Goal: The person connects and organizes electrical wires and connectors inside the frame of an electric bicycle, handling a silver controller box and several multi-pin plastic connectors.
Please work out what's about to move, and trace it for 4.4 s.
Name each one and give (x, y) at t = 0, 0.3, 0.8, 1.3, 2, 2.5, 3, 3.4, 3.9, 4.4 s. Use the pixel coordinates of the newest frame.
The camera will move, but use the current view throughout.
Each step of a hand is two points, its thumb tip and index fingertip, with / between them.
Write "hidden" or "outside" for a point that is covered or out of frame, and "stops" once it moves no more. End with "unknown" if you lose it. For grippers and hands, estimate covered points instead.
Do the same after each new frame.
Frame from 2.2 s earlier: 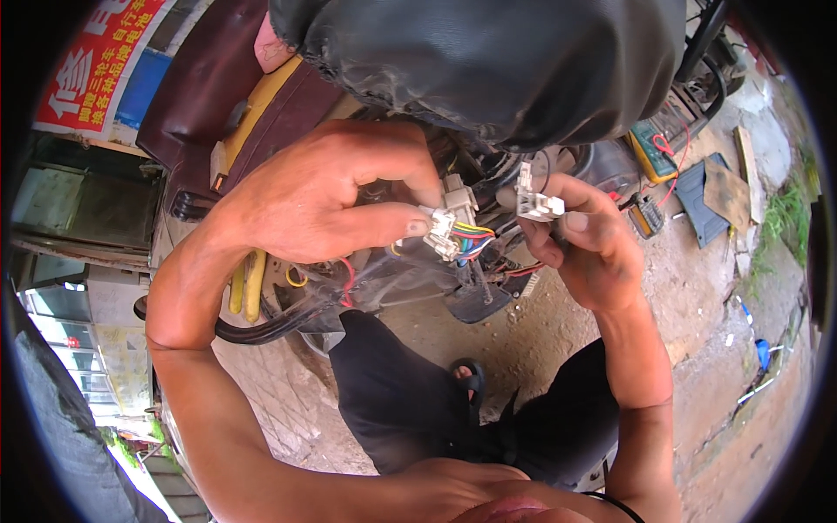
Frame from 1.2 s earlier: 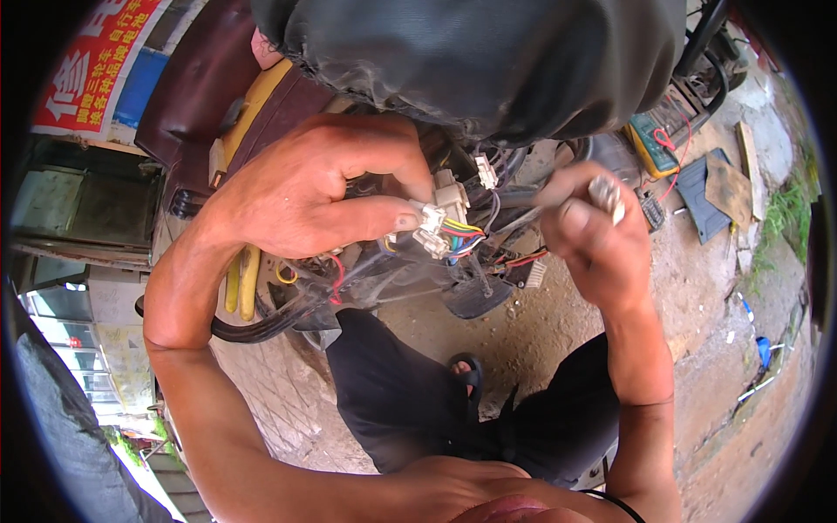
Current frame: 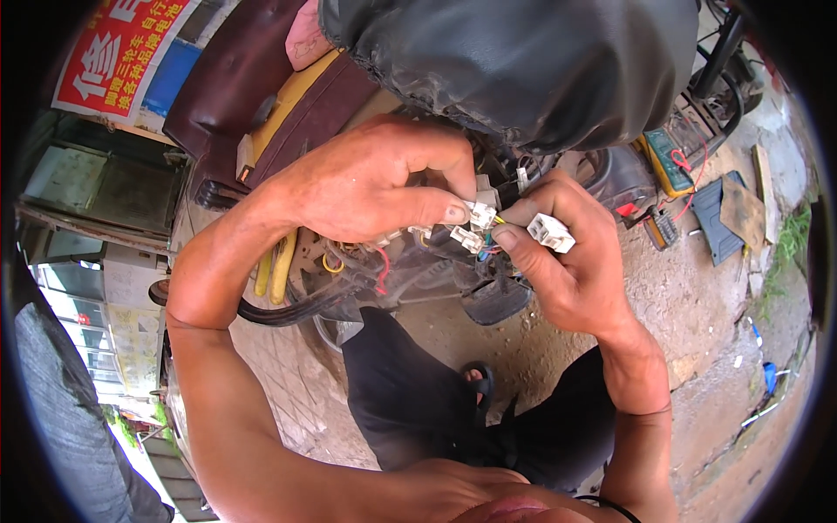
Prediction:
white multi-pin socket connector with wires: (551, 233) (549, 229) (536, 228) (576, 213) (543, 262) (547, 253) (592, 252) (616, 246) (612, 243) (576, 247)
small white connector with yellow wire: (481, 214) (484, 213) (482, 221) (535, 211) (524, 285) (539, 282) (595, 293) (610, 276) (601, 274) (572, 283)
small white connector with red and blue wires: (467, 239) (467, 239) (467, 239) (467, 239) (476, 241) (483, 242) (529, 247) (559, 232) (556, 236) (542, 278)
white latching connector with black cable: hidden hidden hidden (424, 219) (424, 219) (424, 219) (424, 219) (424, 219) (440, 219) (467, 189)
left hand: (459, 223)/(455, 203) (461, 223)/(460, 200) (458, 232)/(456, 210) (460, 186)/(460, 183) (440, 254)/(454, 225) (434, 226)/(460, 211) (429, 177)/(433, 161) (419, 164)/(456, 134) (415, 212)/(456, 197) (454, 205)/(470, 184)
right hand: (504, 237)/(517, 225) (502, 230)/(514, 221) (490, 242)/(509, 225) (528, 229)/(544, 221) (489, 268)/(501, 251) (492, 263)/(506, 248) (529, 268)/(552, 259) (556, 250)/(580, 244) (554, 252)/(573, 235) (505, 272)/(529, 215)

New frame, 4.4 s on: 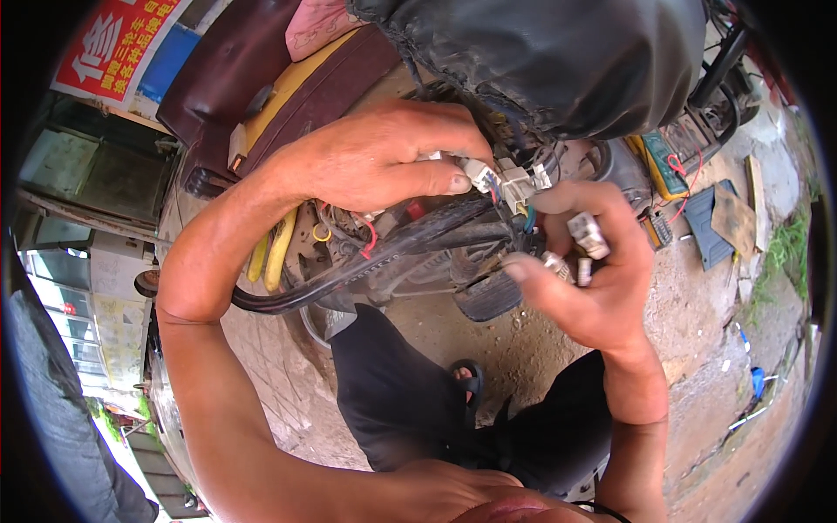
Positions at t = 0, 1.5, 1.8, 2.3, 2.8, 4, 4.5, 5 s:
white multi-pin socket connector with wires: (588, 235) (545, 225) (545, 227) (540, 214) (559, 210) (720, 280) (645, 226) (592, 212)
large beige connector with blue, green and yellow wires: (515, 186) (515, 186) (515, 186) (515, 186) (515, 186) (515, 186) (515, 186) (548, 184)
white latching connector with black cable: (480, 175) (493, 185) (488, 189) (486, 182) (498, 179) (467, 170) (474, 189) (486, 195)
left hand: (466, 191)/(481, 172) (463, 194)/(471, 172) (458, 196)/(464, 171) (469, 198)/(468, 174) (470, 186)/(465, 165) (459, 180)/(463, 163) (455, 200)/(475, 173) (470, 221)/(482, 176)
right hand: (517, 260)/(544, 202) (520, 201)/(520, 179) (524, 207)/(525, 185) (521, 203)/(525, 180) (538, 191)/(538, 179) (700, 273)/(695, 260) (610, 223)/(607, 209) (549, 213)/(563, 190)

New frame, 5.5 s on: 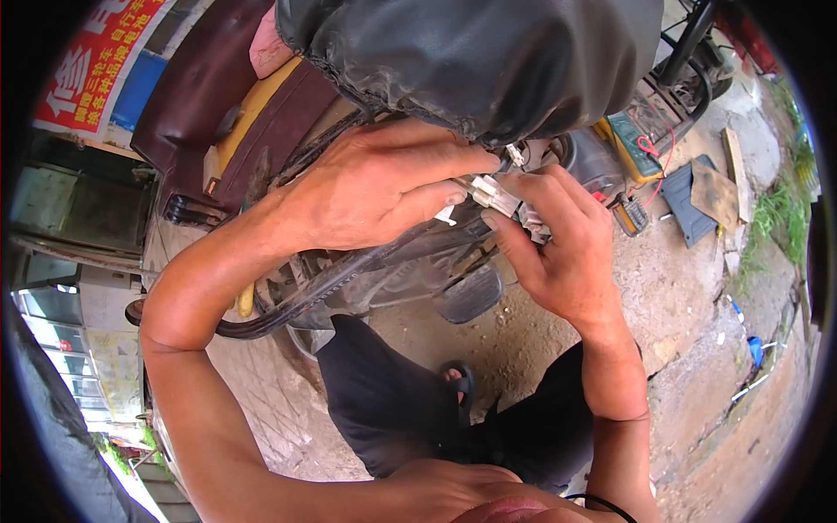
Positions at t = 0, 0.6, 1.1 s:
white multi-pin socket connector with wires: (536, 225) (528, 242) (519, 250)
large beige connector with blue, green and yellow wires: (494, 196) (489, 212) (483, 217)
white latching connector with black cable: (445, 213) (440, 217) (431, 223)
left hand: (447, 197)/(483, 157) (452, 202)/(470, 180) (452, 227)/(476, 184)
right hand: (499, 217)/(509, 186) (496, 233)/(507, 200) (492, 239)/(500, 206)

